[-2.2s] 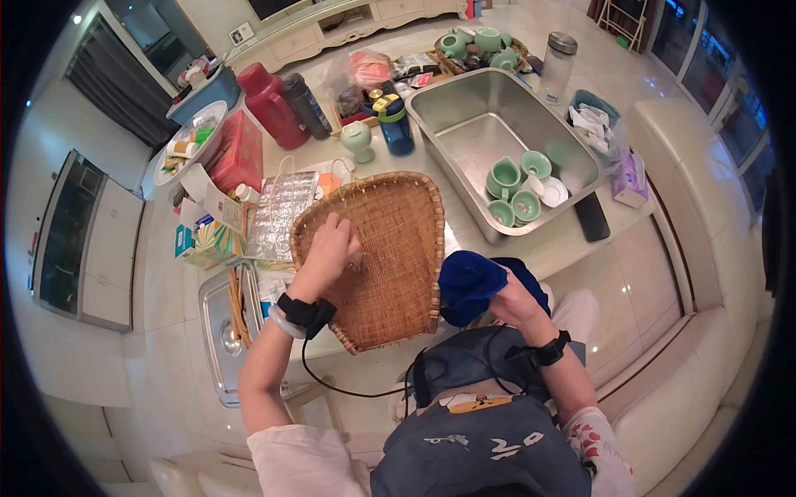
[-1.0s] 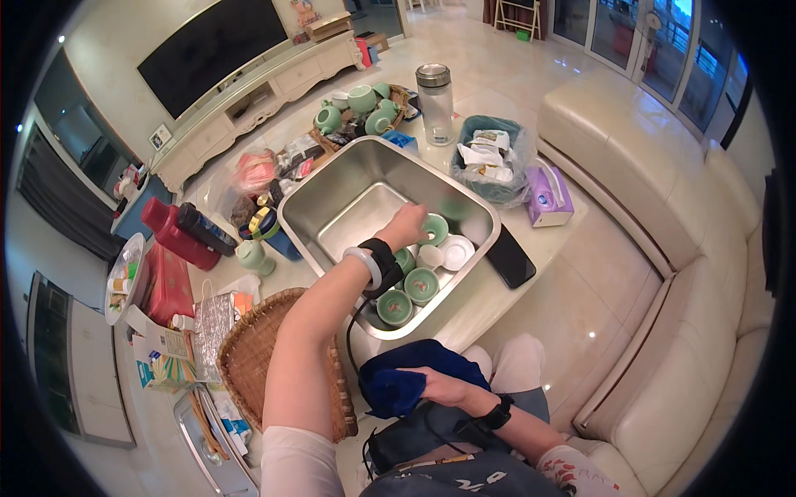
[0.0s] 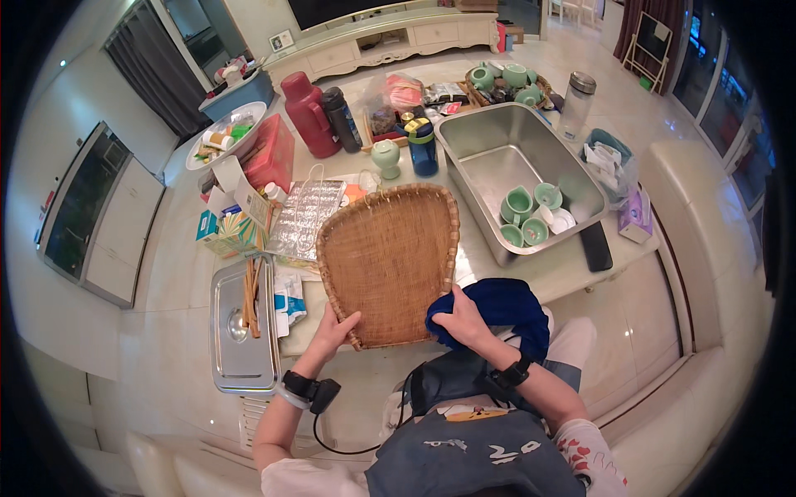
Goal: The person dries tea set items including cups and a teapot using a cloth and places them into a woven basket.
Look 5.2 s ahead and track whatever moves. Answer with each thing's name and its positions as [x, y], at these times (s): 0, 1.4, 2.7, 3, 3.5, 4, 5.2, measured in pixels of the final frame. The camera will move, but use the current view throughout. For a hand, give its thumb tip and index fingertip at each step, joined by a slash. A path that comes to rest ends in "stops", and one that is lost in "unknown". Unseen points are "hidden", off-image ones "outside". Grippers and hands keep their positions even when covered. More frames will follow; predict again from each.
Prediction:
flat woven bamboo tray: [388, 265] [362, 244] [445, 213] [550, 172] [618, 157] [604, 160] [620, 153]
dark blue cloth: [498, 313] [502, 301] [546, 320] [479, 293] [499, 295] [499, 293] [578, 267]
left hand: [358, 315]/[348, 300] [327, 323]/[336, 312] [380, 296]/[361, 263] [378, 281]/[364, 255] [425, 280]/[418, 263] [443, 285]/[442, 273] [557, 312]/[575, 296]
right hand: [431, 314]/[441, 295] [496, 286]/[484, 262] [507, 277]/[532, 237] [614, 221]/[621, 197] [641, 180]/[650, 186] [635, 173]/[648, 178] [687, 278]/[676, 253]

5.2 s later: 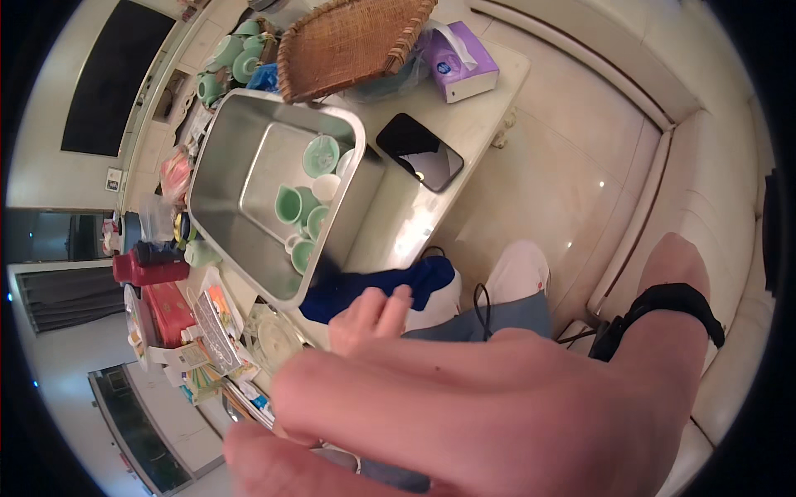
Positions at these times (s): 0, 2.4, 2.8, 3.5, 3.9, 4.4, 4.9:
round wicker basket of teaware: [239, 60] [239, 60] [239, 60] [239, 60] [239, 60] [239, 60] [256, 69]

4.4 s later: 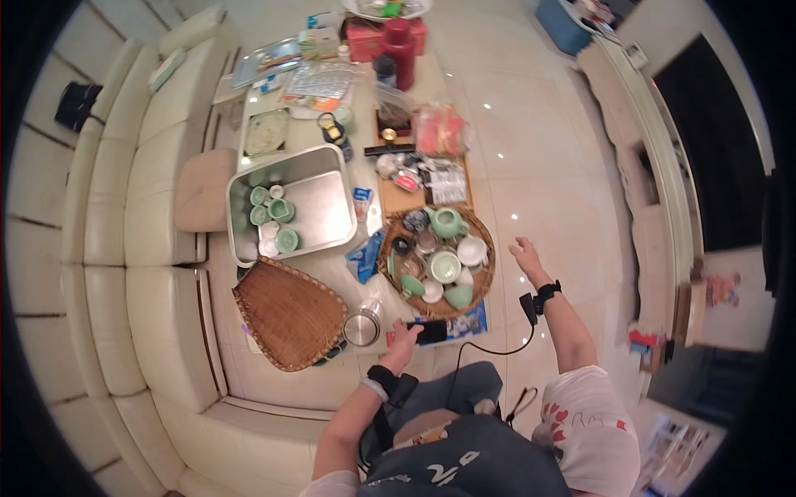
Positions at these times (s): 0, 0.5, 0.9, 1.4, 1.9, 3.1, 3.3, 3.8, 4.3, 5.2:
round wicker basket of teaware: [437, 261] [431, 260] [446, 266] [465, 303] [293, 411] [144, 290] [150, 256] [194, 179] [245, 147] [278, 153]
round green ceramic jar: [443, 267] [443, 267] [455, 276] [473, 324] [283, 444] [127, 296] [133, 260] [172, 173] [227, 137] [259, 148]
white ceramic tea bowl: [471, 251] [471, 251] [484, 260] [517, 314] [300, 467] [117, 301] [122, 268] [163, 183] [219, 147] [259, 156]
left hand: [422, 325]/[402, 318] [423, 308]/[411, 298] [429, 319]/[415, 304] [434, 353]/[413, 322] [293, 443]/[270, 418] [133, 316]/[132, 300] [136, 276]/[137, 262] [168, 185]/[176, 174] [220, 138]/[230, 130] [250, 138]/[258, 132]
right hand: [509, 248]/[514, 239] [476, 236]/[467, 228] [494, 246]/[487, 235] [536, 270]/[530, 257] [379, 344]/[372, 330] [180, 278]/[181, 267] [186, 259]/[191, 245] [211, 199]/[224, 188] [249, 181]/[264, 179] [274, 183]/[290, 184]

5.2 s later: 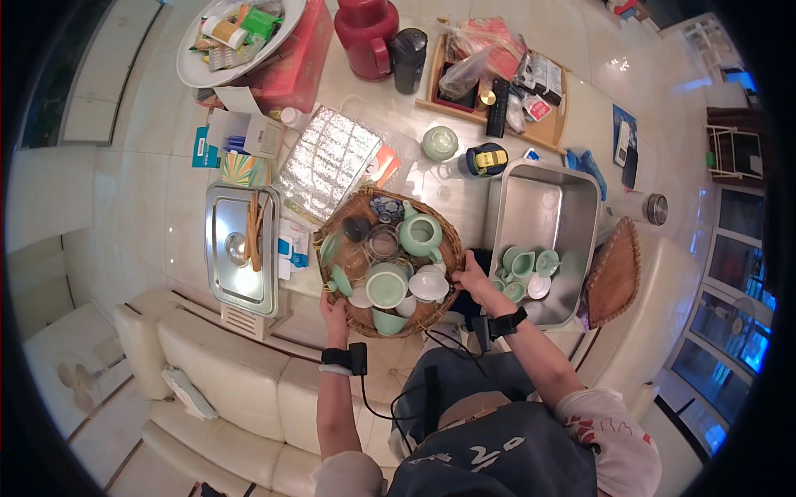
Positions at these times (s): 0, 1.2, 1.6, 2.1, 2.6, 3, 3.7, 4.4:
dark blue cloth: [470, 286] [470, 286] [470, 286] [470, 286] [470, 286] [470, 286] [470, 286] [453, 329]
round wicker basket of teaware: [388, 263] [352, 243] [365, 216] [388, 254] stops
round green ceramic jar: [387, 286] [345, 263] [356, 232] [390, 260] [369, 254] [345, 251] [370, 288] [374, 300]
left hand: [344, 299]/[337, 285] [322, 286]/[319, 276] [325, 268]/[322, 254] [400, 300]/[398, 274] [381, 282]/[381, 254] [323, 259]/[354, 242] [371, 304]/[372, 286] [353, 311]/[379, 279]
right hand: [451, 276]/[454, 256] [448, 327]/[445, 306] [457, 344]/[451, 335] [493, 365]/[491, 356] [513, 345]/[510, 337] [532, 336]/[530, 326] [489, 330]/[492, 324] [450, 351]/[461, 332]

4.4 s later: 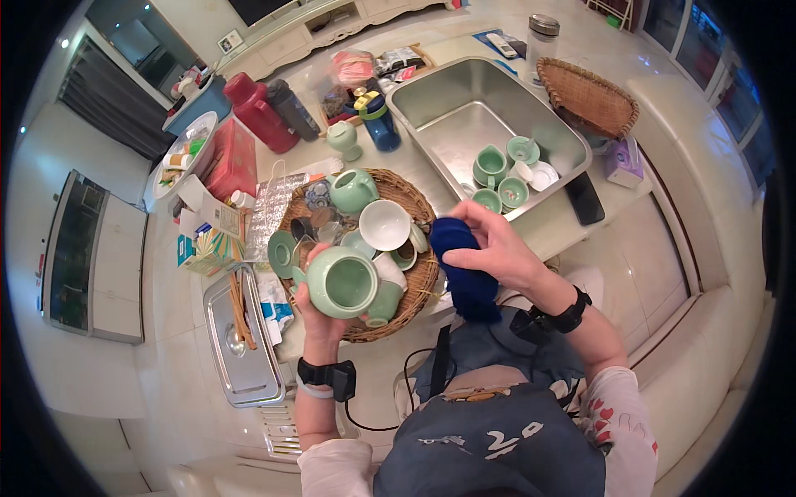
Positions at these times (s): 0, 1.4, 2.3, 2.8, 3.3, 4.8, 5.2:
dark blue cloth: [465, 267] [439, 262] [422, 262] [438, 238] [440, 298] [447, 200] [447, 200]
round green ceramic jar: [342, 282] [374, 243] [387, 215] [424, 220] [424, 240] [308, 265] [406, 288]
left hand: [295, 274]/[323, 242] [390, 258]/[357, 216] [368, 223]/[361, 206] [396, 226]/[401, 204] [442, 270]/[422, 223] [341, 289]/[310, 291] [415, 327]/[398, 316]
right hand: [448, 262]/[443, 230] [423, 265]/[426, 243] [433, 235]/[428, 219] [442, 208]/[448, 196] [428, 228]/[426, 226] [403, 264]/[385, 212] [433, 329]/[404, 274]

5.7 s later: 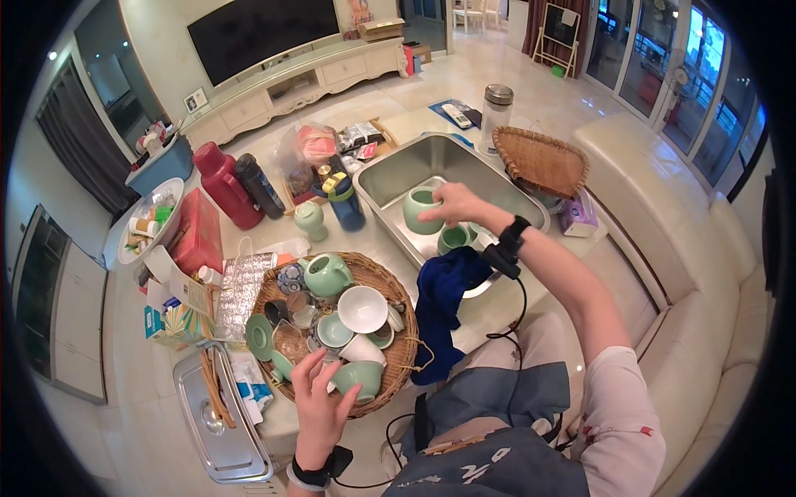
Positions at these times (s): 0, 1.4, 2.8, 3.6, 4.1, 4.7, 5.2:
dark blue cloth: [444, 298] [433, 309] [366, 333] [362, 340] stops
round green ceramic jar: [424, 209] [425, 239] stops
white ceramic tea bowl: [362, 308] [362, 308] [288, 353] [307, 374] stops
small round ceramic lid: [396, 318] [396, 318] [396, 318] [396, 318] [389, 314] [400, 276] [420, 219]
left hand: [359, 388]/[338, 361] [360, 356]/[350, 324] [264, 339]/[291, 319] [289, 363]/[311, 352] [290, 364]/[311, 354] [295, 365]/[305, 346] [289, 369]/[310, 356]
right hand: [421, 221]/[443, 216] [447, 282]/[442, 261] [376, 277]/[355, 260] [412, 315]/[401, 304] [402, 309]/[393, 298] [406, 264]/[398, 263] [421, 221]/[422, 214]

